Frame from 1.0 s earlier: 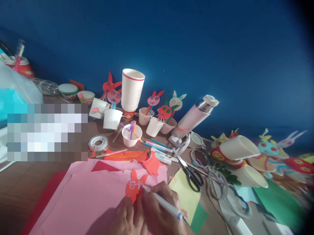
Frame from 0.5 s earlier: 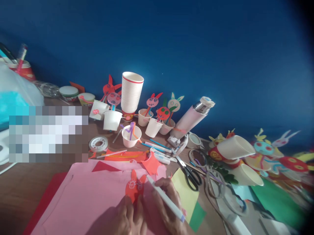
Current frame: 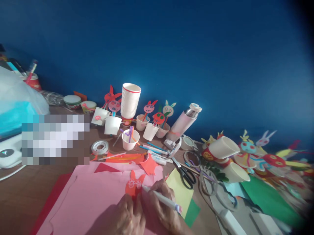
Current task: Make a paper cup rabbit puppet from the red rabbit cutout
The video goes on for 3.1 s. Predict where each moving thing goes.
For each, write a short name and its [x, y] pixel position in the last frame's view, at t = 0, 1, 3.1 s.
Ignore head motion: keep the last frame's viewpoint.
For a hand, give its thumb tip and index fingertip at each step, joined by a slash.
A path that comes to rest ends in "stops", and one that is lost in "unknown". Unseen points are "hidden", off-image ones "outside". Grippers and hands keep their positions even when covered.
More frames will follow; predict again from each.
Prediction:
white marker with purple end: [162, 199] [156, 195] [158, 200]
left hand: [136, 217]/[140, 207] [138, 216]/[139, 205] [142, 213]/[141, 205]

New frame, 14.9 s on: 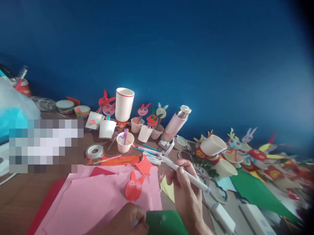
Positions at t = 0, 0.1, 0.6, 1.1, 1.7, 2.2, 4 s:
white marker with purple end: [185, 174] [187, 174] [177, 202] [176, 208] [184, 209] [168, 203] [200, 211]
small dark green paper piece: [164, 223] [165, 221] [159, 207] [158, 213] [152, 208] [146, 210] [155, 228]
left hand: [150, 224]/[141, 231] [147, 219]/[141, 226] [145, 204]/[143, 215] [143, 205]/[144, 210] [144, 201]/[144, 204] [146, 205]/[146, 212] [142, 216]/[138, 217]
right hand: [180, 166]/[175, 167] [182, 167]/[177, 166] [162, 225]/[163, 189] outside/[163, 199] [169, 216]/[169, 208] [161, 204]/[154, 202] [200, 214]/[192, 206]

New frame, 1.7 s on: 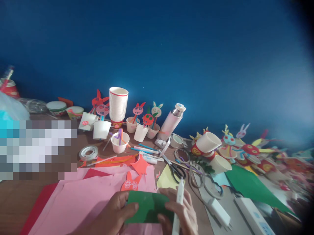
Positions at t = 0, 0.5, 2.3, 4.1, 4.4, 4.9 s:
white marker with purple end: [178, 206] [163, 202] [195, 208] hidden hidden [174, 189]
small dark green paper piece: [146, 208] [140, 210] [151, 227] [135, 205] [138, 205] [161, 193]
left hand: [139, 201]/[140, 204] [141, 205]/[142, 212] [138, 216]/[134, 217] [133, 217]/[136, 216] [135, 209]/[139, 215] [133, 210]/[143, 203]
right hand: [163, 215]/[164, 207] [156, 203]/[149, 201] [195, 211]/[188, 202] unknown

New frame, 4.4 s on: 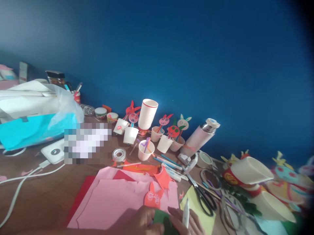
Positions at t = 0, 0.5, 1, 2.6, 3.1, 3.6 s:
white marker with purple end: hidden [205, 218] [197, 200] hidden hidden [170, 199]
small dark green paper piece: [164, 222] [189, 217] [207, 221] stops
purple marker cap: hidden [156, 215] [145, 189] [135, 189] [135, 192] hidden
left hand: [160, 226]/[163, 234] [158, 226]/[168, 222] [154, 190]/[154, 186] [142, 189]/[146, 186] [141, 193]/[148, 189] unknown

